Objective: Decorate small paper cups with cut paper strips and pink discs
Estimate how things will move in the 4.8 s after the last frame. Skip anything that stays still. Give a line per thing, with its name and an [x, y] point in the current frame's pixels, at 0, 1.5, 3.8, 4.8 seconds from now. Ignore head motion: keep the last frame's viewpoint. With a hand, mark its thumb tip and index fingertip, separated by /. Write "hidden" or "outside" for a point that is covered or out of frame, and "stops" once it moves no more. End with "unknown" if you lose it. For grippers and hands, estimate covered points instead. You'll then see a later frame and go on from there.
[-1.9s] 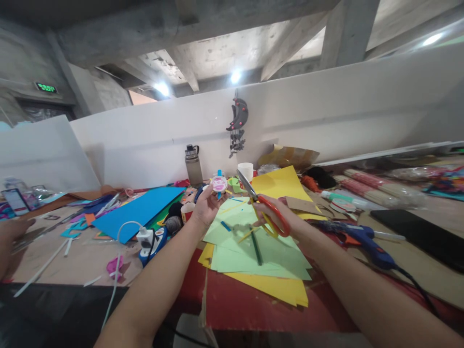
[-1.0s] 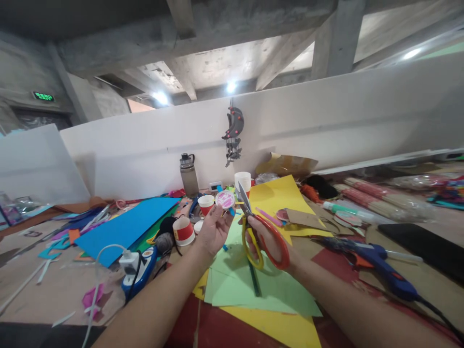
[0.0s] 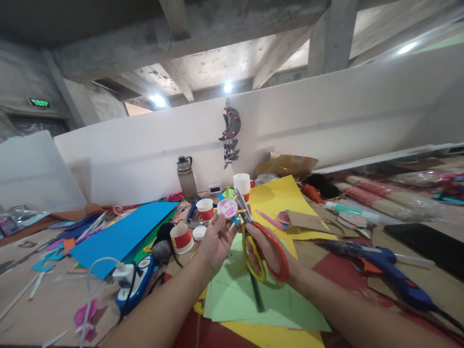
scissors with red and yellow handles: [254, 235] [255, 236] hidden [283, 225]
left hand: [222, 212]/[223, 204] [223, 212]/[223, 206] [223, 215]/[221, 214] [229, 216]/[230, 213]
right hand: [246, 222]/[249, 245] [245, 222]/[249, 241] [233, 254]/[223, 227] [232, 225]/[232, 207]

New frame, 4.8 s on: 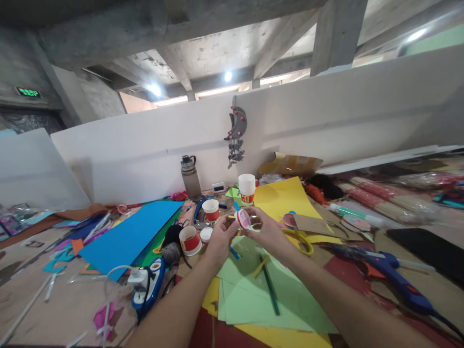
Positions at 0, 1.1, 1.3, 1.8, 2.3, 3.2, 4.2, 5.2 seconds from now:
short paper cup with light pink disc and strips: [244, 218] [236, 214] [238, 216] [252, 208] [246, 214] [237, 214] [240, 218] [232, 215]
short paper cup with dark pink disc and strips: [289, 220] [289, 220] [289, 220] [289, 220] [289, 220] [289, 220] [290, 217] [254, 205]
left hand: [239, 222]/[239, 217] [232, 217]/[233, 215] [233, 218]/[234, 215] [228, 215]/[237, 219] [229, 217]/[236, 226] [234, 219]/[233, 217] [237, 222]/[235, 222] [228, 218]/[227, 218]
right hand: [241, 229]/[241, 212] [248, 215]/[249, 207] [248, 212]/[245, 213] [257, 209]/[259, 215] [250, 212]/[252, 218] [243, 219]/[243, 211] [288, 221]/[290, 215] [251, 212]/[258, 194]

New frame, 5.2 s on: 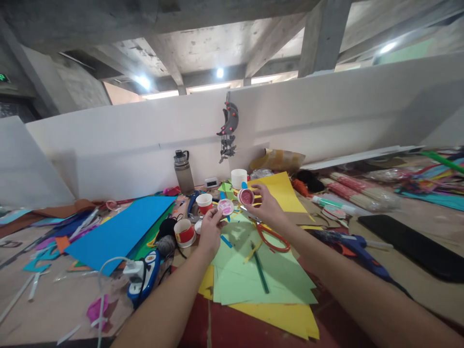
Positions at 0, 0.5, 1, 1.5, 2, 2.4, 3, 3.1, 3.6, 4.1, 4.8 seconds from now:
short paper cup with light pink disc and strips: [225, 207] [224, 205] [226, 205] [226, 205] [229, 206] [229, 207] [233, 208] [233, 208] [237, 214] [238, 212] [242, 215]
short paper cup with dark pink disc and strips: [246, 197] [251, 202] [255, 199] [257, 201] [258, 198] [258, 198] [252, 203] [251, 202] [244, 212] stops
left hand: [222, 210]/[221, 210] [220, 208]/[219, 208] [224, 209]/[220, 207] [225, 210]/[220, 209] [227, 212]/[222, 209] [228, 212]/[223, 210] [234, 214]/[227, 211] [234, 215]/[227, 211] [241, 221]/[234, 215] [242, 221]/[235, 213] [245, 224]/[240, 213]
right hand: [243, 204]/[250, 188] [248, 208]/[255, 196] [252, 204]/[263, 191] [258, 201]/[263, 194] [260, 197]/[265, 194] [260, 197]/[264, 195] [254, 202]/[257, 199] [254, 201]/[256, 198] [246, 210]/[247, 206] [245, 209]/[242, 205] [246, 207]/[247, 206]

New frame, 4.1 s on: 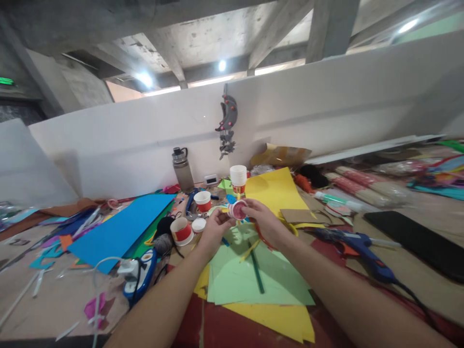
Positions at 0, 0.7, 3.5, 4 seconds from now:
short paper cup with dark pink disc and strips: [240, 210] [241, 209] [230, 212] [237, 213]
right hand: [239, 207]/[237, 204] [240, 206]/[242, 204] [318, 186]/[322, 180] [239, 218]/[237, 201]

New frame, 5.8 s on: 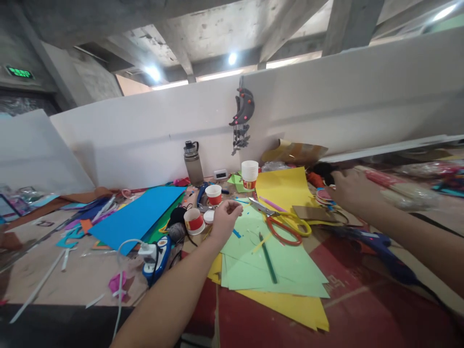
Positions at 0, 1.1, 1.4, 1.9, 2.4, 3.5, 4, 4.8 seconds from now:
scissors with red and yellow handles: [279, 220] [279, 220] [279, 220] [279, 220] [279, 220] [278, 215] [283, 199] [261, 207]
dark green pencil: [268, 258] [268, 258] [268, 258] [263, 247] [272, 223] [224, 197] [226, 199] [233, 211]
yellow paper strip: [260, 245] [268, 209] hidden hidden hidden hidden hidden hidden
left hand: [242, 206]/[239, 206] [233, 201]/[232, 206] [233, 200]/[233, 203] [215, 187]/[216, 189] [245, 201]/[247, 206] [237, 198]/[232, 200] [237, 198]/[234, 202] [250, 205]/[246, 209]

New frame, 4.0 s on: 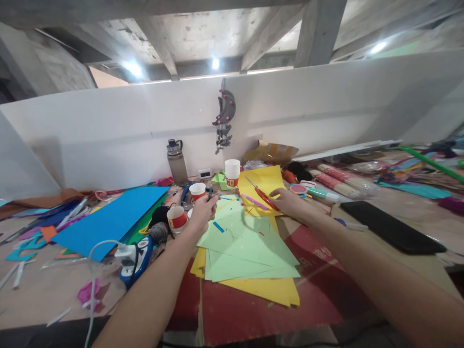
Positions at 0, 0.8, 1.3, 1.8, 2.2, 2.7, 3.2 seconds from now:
scissors with red and yellow handles: [262, 195] [241, 201] [259, 188] [260, 192] [260, 197] stops
dark green pencil: [210, 196] [217, 207] [216, 207] [217, 209] [196, 192] [203, 198] [200, 202]
light green paper sheet: [244, 239] [244, 239] [244, 239] [244, 239] [244, 238] [248, 249] [249, 267]
short blue paper strip: [219, 227] [219, 227] [219, 227] [219, 227] [219, 227] [225, 233] [226, 254]
left hand: [221, 195]/[218, 199] [232, 201]/[229, 205] [228, 203]/[226, 201] [222, 200]/[226, 200] [206, 190]/[207, 189] [209, 196]/[212, 199] [206, 198]/[210, 199]
right hand: [269, 199]/[269, 197] [245, 215]/[239, 186] [262, 194]/[265, 183] unknown

